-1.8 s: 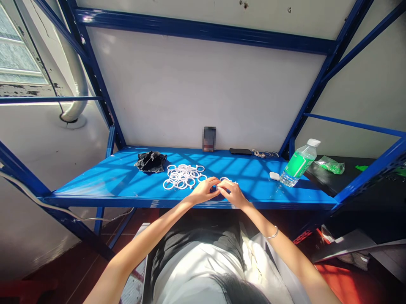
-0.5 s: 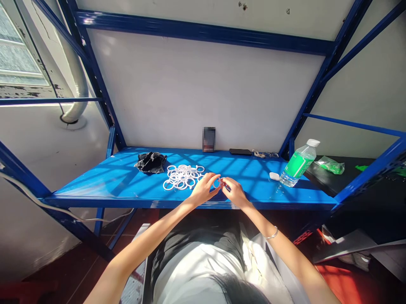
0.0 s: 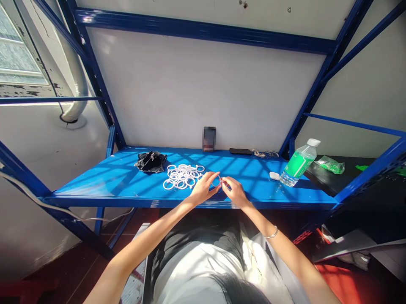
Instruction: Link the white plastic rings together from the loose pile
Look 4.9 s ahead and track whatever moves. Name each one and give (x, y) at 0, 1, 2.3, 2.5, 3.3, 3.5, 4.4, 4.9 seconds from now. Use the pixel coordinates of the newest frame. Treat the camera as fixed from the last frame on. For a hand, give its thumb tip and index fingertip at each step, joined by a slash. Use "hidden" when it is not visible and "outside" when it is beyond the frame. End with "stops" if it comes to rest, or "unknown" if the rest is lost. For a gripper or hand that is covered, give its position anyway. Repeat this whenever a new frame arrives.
white plastic ring: (216, 182) (222, 183) (221, 191) (221, 192) (220, 189) (220, 188) (220, 185) (220, 191)
left hand: (219, 185)/(222, 173) (222, 188)/(219, 187) (221, 186)/(211, 196) (221, 188)/(211, 197) (221, 183)/(209, 191) (222, 183)/(209, 191) (221, 180)/(212, 191) unknown
right hand: (222, 183)/(218, 182) (221, 181)/(221, 183) (217, 195)/(218, 197) (217, 196)/(219, 200) (222, 185)/(228, 191) (222, 185)/(228, 191) (225, 183)/(223, 191) (223, 185)/(221, 192)

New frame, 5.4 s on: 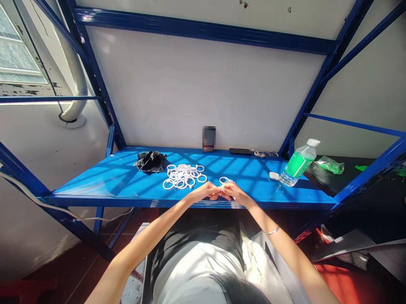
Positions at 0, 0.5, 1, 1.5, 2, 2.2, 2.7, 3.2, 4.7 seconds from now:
left hand: (222, 188)/(213, 199) (222, 192)/(211, 202) (223, 194)/(213, 203) (222, 188)/(216, 198) (220, 185)/(217, 192) (220, 186)/(215, 194) (222, 190)/(214, 197) (222, 191)/(215, 199) (222, 196)/(215, 202)
right hand: (223, 189)/(222, 196) (223, 193)/(221, 199) (223, 196)/(221, 201) (222, 189)/(221, 197) (223, 187)/(220, 196) (222, 188)/(222, 197) (223, 191)/(223, 199) (222, 193)/(224, 201) (220, 197)/(225, 205)

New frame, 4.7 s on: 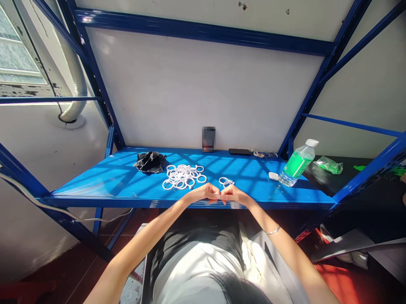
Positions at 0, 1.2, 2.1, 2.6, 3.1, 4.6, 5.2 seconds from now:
white plastic ring: (220, 194) (215, 183) (218, 179) (220, 179) (218, 178) (215, 180) (215, 180)
left hand: (222, 197)/(214, 202) (215, 179)/(211, 185) (216, 177)/(217, 179) stops
right hand: (220, 197)/(225, 205) (214, 180)/(217, 189) (222, 174)/(222, 182) (222, 174)/(220, 180) (220, 174)/(218, 177) (216, 183)/(217, 183) (218, 181)/(218, 183)

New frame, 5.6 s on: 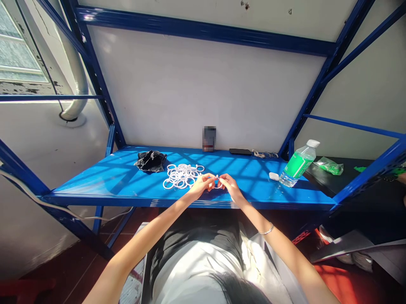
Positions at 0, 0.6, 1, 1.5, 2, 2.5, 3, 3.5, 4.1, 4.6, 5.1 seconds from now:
left hand: (216, 177)/(217, 181) (218, 179)/(215, 185) (218, 180)/(215, 186) (218, 180)/(215, 186) (218, 180)/(215, 186) (219, 183)/(216, 190) (219, 187)/(216, 193) stops
right hand: (219, 178)/(220, 180) (219, 180)/(220, 185) (220, 180)/(220, 185) (219, 180)/(219, 185) (219, 181)/(219, 185) (220, 184)/(221, 189) (220, 187)/(221, 191) stops

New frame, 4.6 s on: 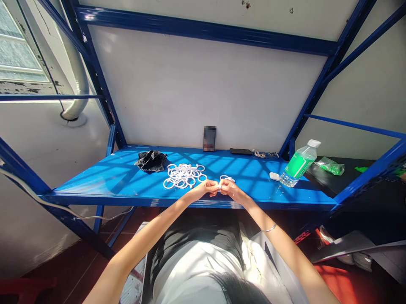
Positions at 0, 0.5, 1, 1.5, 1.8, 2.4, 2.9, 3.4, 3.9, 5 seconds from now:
left hand: (220, 186)/(214, 193) (219, 186)/(214, 193) (219, 185)/(215, 193) (220, 187)/(213, 195) (221, 189)/(215, 197) (219, 179)/(215, 185) (219, 179)/(217, 184) (220, 179)/(218, 179) (226, 189)/(222, 180) (226, 189)/(222, 181)
right hand: (221, 186)/(221, 190) (221, 187)/(222, 189) (222, 185)/(222, 189) (222, 187)/(224, 191) (221, 189)/(223, 193) (221, 179)/(221, 184) (221, 178)/(220, 177) (221, 178)/(219, 178) (221, 178)/(221, 178) (223, 179)/(223, 179)

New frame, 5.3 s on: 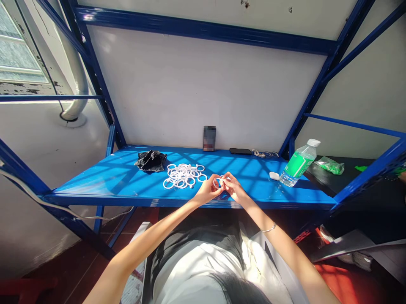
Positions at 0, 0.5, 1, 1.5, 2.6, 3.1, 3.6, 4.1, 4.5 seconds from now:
left hand: (225, 188)/(222, 181) (225, 186)/(222, 181) (223, 184)/(222, 187) (219, 179)/(217, 184) (219, 180)/(209, 187) (220, 182)/(211, 189) stops
right hand: (223, 179)/(224, 180) (224, 178)/(223, 178) (221, 179)/(220, 179) (219, 179)/(218, 179) (219, 182)/(220, 188) (219, 183)/(221, 187) (219, 183)/(221, 188) stops

